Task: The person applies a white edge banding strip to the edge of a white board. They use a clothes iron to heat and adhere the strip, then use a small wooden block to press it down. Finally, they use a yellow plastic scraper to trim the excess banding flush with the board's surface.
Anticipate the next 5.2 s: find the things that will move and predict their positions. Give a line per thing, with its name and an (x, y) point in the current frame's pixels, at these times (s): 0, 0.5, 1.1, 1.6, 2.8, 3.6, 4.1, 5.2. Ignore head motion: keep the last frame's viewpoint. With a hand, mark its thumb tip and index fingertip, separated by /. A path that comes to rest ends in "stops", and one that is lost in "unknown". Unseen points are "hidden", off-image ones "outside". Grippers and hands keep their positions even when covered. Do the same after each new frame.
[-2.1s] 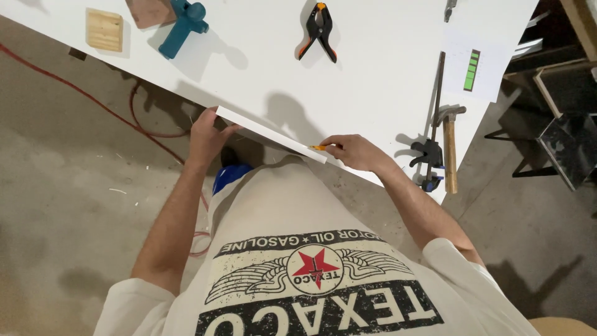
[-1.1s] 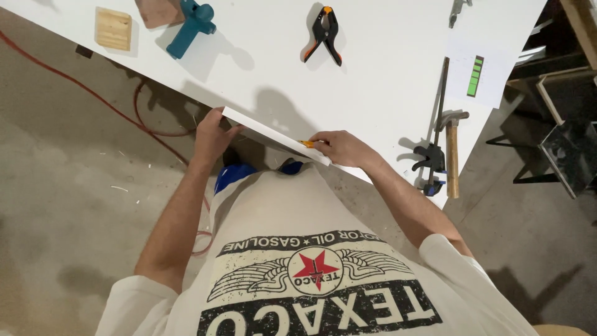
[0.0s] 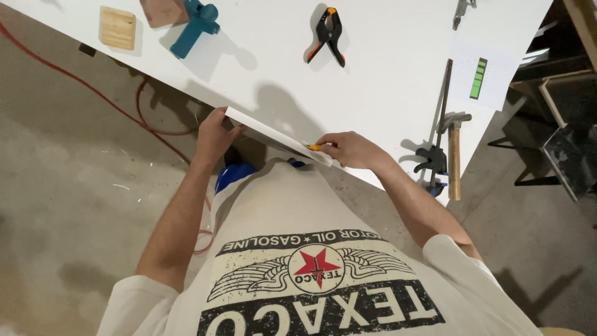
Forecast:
yellow utility knife: (319, 147) (308, 143) (300, 139) (296, 137) (279, 131) (267, 127) (258, 123) (241, 118)
right hand: (324, 144)/(320, 147) (310, 142)/(308, 145) (301, 139)/(299, 141) (296, 137)/(296, 138) (279, 129)/(281, 132) (265, 124)/(269, 127) (256, 120)/(261, 123) (240, 116)/(245, 118)

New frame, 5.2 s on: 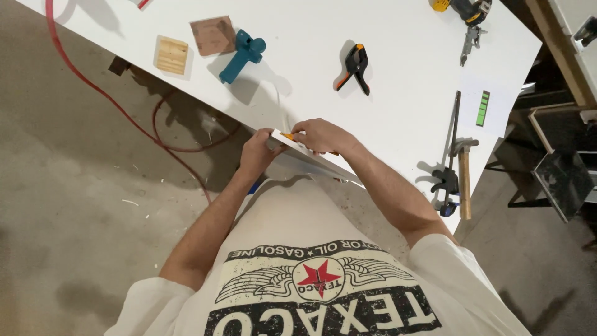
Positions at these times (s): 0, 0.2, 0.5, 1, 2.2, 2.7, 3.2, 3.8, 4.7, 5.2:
yellow utility knife: (295, 138) (303, 141) (294, 135) (332, 129) (394, 179) (304, 194) (239, 142) (236, 112) (237, 116) (230, 117)
left hand: (289, 148)/(274, 133) (289, 146)/(275, 133) (290, 147)/(275, 132) (277, 148)/(270, 122) (158, 203)/(156, 205) (266, 111)/(261, 111) (279, 129)/(285, 129) stops
right hand: (297, 136)/(296, 138) (305, 137)/(305, 139) (294, 132)/(294, 135) (328, 126)/(330, 128) (398, 173)/(395, 169) (315, 190)/(320, 187) (243, 141)/(251, 140) (245, 119)/(252, 122) (248, 122)/(257, 127) (244, 124)/(249, 127)

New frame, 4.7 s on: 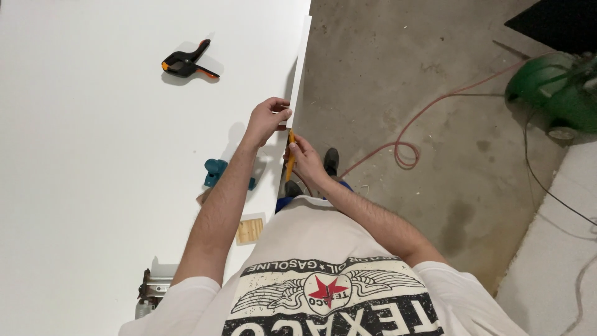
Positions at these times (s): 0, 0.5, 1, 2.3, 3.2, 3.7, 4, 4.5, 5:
left hand: (291, 111)/(289, 104) (291, 110)/(289, 103) (283, 140)/(286, 111) (291, 132)/(286, 107) stops
right hand: (293, 143)/(292, 135) (296, 147)/(294, 142) (294, 144)/(295, 138) (297, 138)/(294, 139) (296, 132)/(293, 132) (294, 131)/(293, 129) (294, 130)/(294, 131) (296, 126)/(295, 129) (299, 127)/(296, 130)

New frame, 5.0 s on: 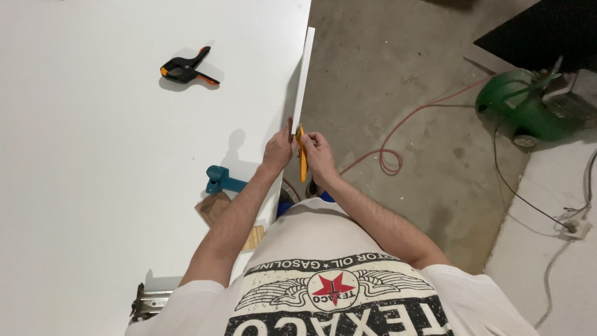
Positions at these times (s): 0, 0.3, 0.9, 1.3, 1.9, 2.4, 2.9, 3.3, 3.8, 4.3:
yellow utility knife: (303, 154) (300, 147) (301, 143) (299, 141) (301, 135) (301, 129) (304, 123) (305, 118) (304, 110) (307, 103)
right hand: (304, 135)/(301, 138) (302, 127)/(300, 130) (301, 123)/(298, 127) (302, 121)/(301, 125) (305, 113)/(304, 118) (305, 108)/(303, 113) (307, 103)/(304, 108) (308, 98)/(305, 103) (309, 88)/(306, 94) (310, 81)/(308, 88)

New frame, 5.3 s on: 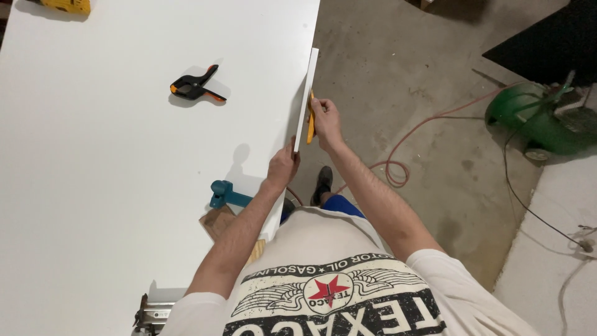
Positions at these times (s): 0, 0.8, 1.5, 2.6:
yellow utility knife: (311, 119) (311, 119) (314, 105) (313, 102)
right hand: (314, 98)/(313, 104) (314, 99)/(313, 104) (317, 86)/(314, 93) (318, 80)/(314, 89)

